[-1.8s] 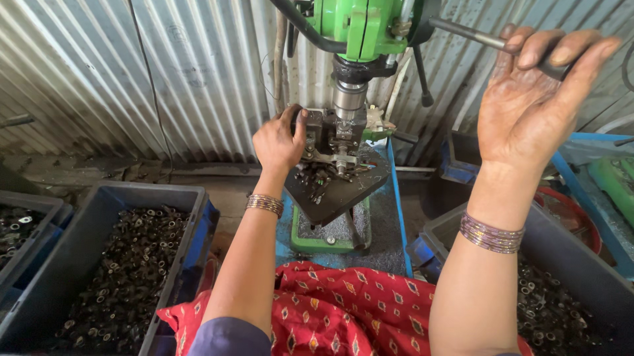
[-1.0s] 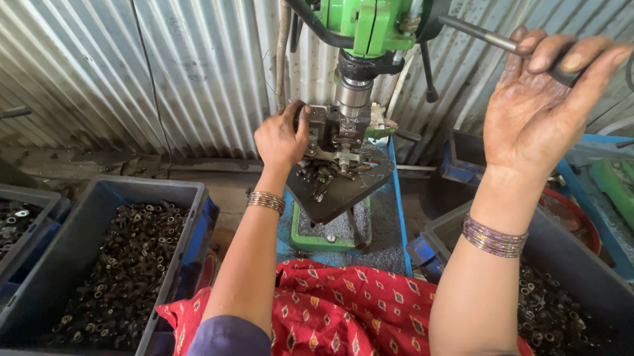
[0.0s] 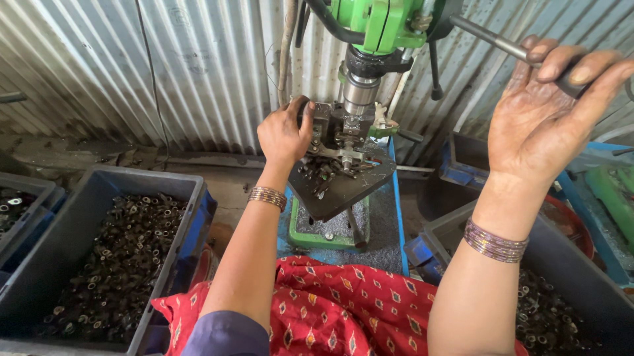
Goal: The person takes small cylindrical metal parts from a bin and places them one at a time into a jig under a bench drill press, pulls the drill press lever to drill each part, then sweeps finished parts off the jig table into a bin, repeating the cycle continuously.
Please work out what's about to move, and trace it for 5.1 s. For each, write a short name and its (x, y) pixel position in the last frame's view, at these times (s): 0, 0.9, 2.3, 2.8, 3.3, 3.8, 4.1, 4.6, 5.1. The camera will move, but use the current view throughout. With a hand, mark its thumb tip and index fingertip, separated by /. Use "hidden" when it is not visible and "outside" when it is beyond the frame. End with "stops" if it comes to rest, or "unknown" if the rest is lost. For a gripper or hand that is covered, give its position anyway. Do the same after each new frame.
drill press feed lever with black grip: (515, 50) (499, 64) outside outside outside outside outside (539, 14) (533, 20)
metal toggle clamp handle: (310, 141) (308, 141) (302, 160) (302, 160) (302, 160) (310, 149) (315, 138) stops
small dark cylindrical metal part: hidden hidden (371, 226) (347, 215) (342, 146) hidden hidden hidden hidden
left hand: (311, 104)/(304, 99) (310, 103)/(301, 98) (380, 222)/(369, 206) (355, 221)/(345, 210) (347, 144)/(343, 139) (327, 145)/(320, 128) (320, 105)/(302, 84) (314, 105)/(300, 99) (316, 104)/(304, 99)
right hand: (620, 84)/(561, 102) (610, 100)/(545, 123) outside outside outside outside outside outside/(598, 56) outside/(587, 70)

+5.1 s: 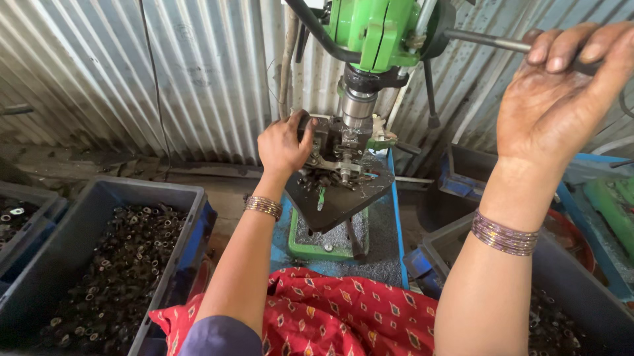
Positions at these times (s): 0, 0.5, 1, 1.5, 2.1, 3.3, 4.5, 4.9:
drill press feed lever with black grip: (517, 45) (515, 51) (515, 54) (512, 59) (510, 63) (502, 71) (494, 77) (494, 71)
left hand: (314, 119)/(303, 114) (313, 120)/(303, 114) (313, 120)/(304, 114) (310, 119)/(300, 113) (312, 120)/(303, 114) (310, 120)/(303, 114) (306, 119)/(299, 113) (297, 121)/(277, 120)
right hand: (633, 60)/(569, 92) (622, 69)/(560, 99) (617, 79)/(558, 106) (610, 85)/(551, 111) (602, 93)/(547, 117) (587, 104)/(535, 124) (595, 111)/(540, 130) (604, 80)/(550, 115)

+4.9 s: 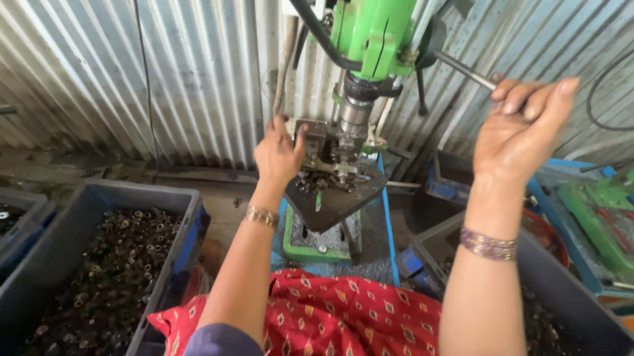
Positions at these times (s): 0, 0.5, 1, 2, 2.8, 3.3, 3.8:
drill press feed lever with black grip: (485, 82) (516, 13) (512, 15) (508, 17) (506, 17) (505, 17) (495, 22)
metal toggle clamp handle: (305, 158) (301, 171) (301, 171) (301, 171) (301, 171) (301, 171) (314, 157)
small dark cylindrical metal part: hidden (346, 162) (443, 208) hidden hidden hidden hidden
small dark cylindrical metal part: hidden hidden hidden (353, 207) (340, 168) (350, 168) hidden
left hand: (304, 124)/(284, 123) (333, 157)/(342, 153) (438, 204)/(438, 189) (361, 205)/(346, 196) (347, 165)/(347, 162) (360, 169)/(354, 160) (321, 117)/(300, 100)
right hand: (576, 91)/(532, 120) outside outside/(583, 18) outside/(576, 19) outside/(577, 19) outside/(576, 19) outside/(576, 19)

